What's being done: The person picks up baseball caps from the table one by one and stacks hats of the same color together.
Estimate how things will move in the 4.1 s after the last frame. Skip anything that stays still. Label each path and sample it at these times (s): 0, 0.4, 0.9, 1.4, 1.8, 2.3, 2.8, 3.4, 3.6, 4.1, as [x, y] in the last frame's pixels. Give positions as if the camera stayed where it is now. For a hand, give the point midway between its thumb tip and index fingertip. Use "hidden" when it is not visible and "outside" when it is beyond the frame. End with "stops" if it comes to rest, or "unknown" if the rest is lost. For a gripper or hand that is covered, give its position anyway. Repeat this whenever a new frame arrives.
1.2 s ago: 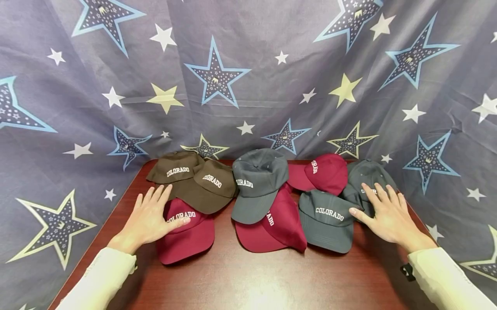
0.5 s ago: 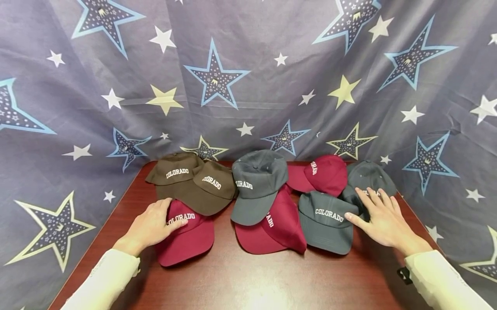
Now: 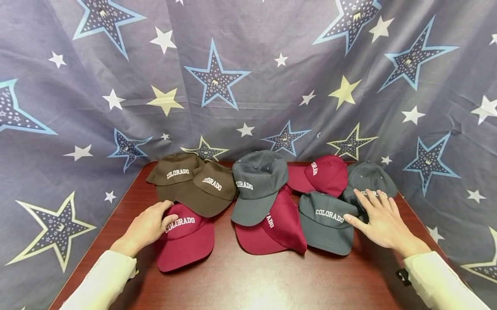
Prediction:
maroon baseball cap: [184, 231] [179, 238] [172, 248] [166, 259] [183, 267] stops
left hand: [171, 212] [165, 214] [157, 223] [154, 235] [171, 243] [177, 247] [175, 246] [174, 243] [176, 238] [184, 212]

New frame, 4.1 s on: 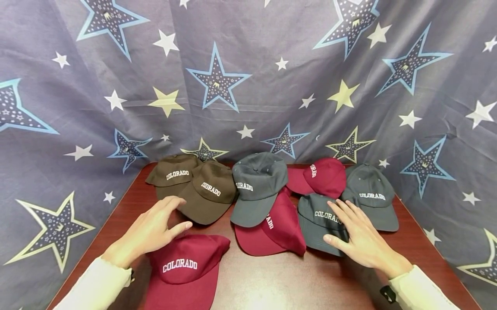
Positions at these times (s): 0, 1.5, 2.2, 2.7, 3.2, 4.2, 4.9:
brown baseball cap: [208, 192] [208, 192] [212, 196] [212, 199] [207, 199] [216, 216] [233, 260]
left hand: [184, 212] [213, 182] [216, 182] [212, 186] [206, 182] [211, 190] [235, 229]

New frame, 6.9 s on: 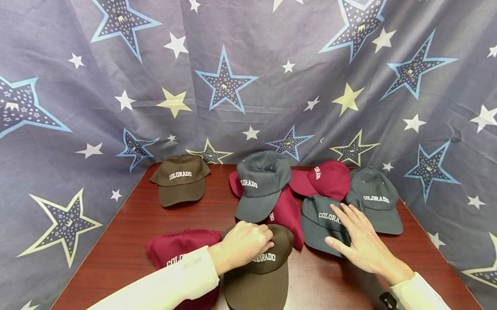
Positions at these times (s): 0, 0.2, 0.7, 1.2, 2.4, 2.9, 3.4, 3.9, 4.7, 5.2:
gray baseball cap: [262, 184] [262, 184] [262, 184] [262, 184] [262, 184] [262, 184] [262, 184] [259, 186] [267, 179] [284, 181]
left hand: [262, 240] [262, 243] [261, 245] [260, 239] [232, 226] [224, 226] [221, 227] [221, 226] [217, 224] [218, 224]
right hand: [321, 221] [320, 221] [316, 218] [308, 209] [276, 186] [266, 179] [258, 177] [260, 178] [273, 164] [296, 166]

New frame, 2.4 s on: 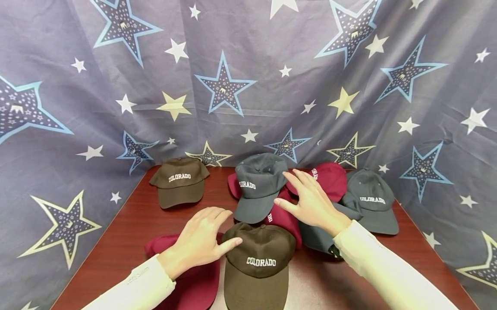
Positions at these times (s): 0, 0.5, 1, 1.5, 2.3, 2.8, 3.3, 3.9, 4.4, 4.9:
gray baseball cap: [259, 186] [259, 186] [259, 186] [257, 187] [266, 179] [282, 181] [297, 192] [317, 217] [339, 249] [346, 264]
left hand: [231, 226] [223, 226] [220, 227] [220, 227] [216, 225] stops
right hand: [274, 186] [265, 180] [257, 179] [259, 180] [271, 166] [294, 168] [313, 179] [338, 200] [359, 227] [367, 245]

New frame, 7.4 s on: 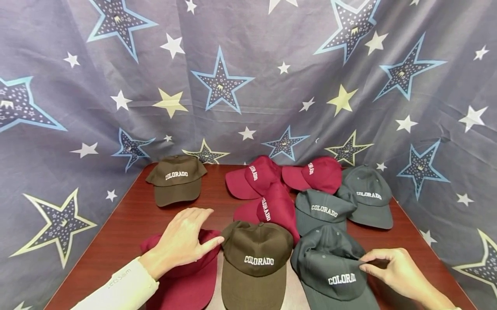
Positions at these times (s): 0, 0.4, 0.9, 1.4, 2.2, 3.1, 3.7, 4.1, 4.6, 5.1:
gray baseball cap: [334, 272] [335, 272] [335, 274] [334, 282] stops
right hand: [352, 263] [355, 264] [356, 265] [354, 253] [315, 219] [283, 201] [274, 203] [273, 208] [272, 206] [274, 195]

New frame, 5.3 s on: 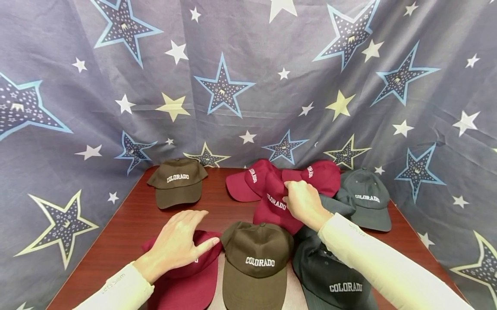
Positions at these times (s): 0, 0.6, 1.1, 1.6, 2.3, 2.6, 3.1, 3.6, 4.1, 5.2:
maroon baseball cap: [276, 205] [282, 184] [256, 194] [232, 212] [204, 235] [195, 242] [186, 251] [178, 264] stops
left hand: [207, 224] [199, 222] [189, 218] [176, 215] [159, 206] [150, 199] [143, 194] [145, 194] [148, 195] [168, 193]
right hand: [280, 195] [287, 170] [263, 174] [236, 188] [207, 207] [196, 215] [186, 222] [174, 234] [178, 242] [226, 206]

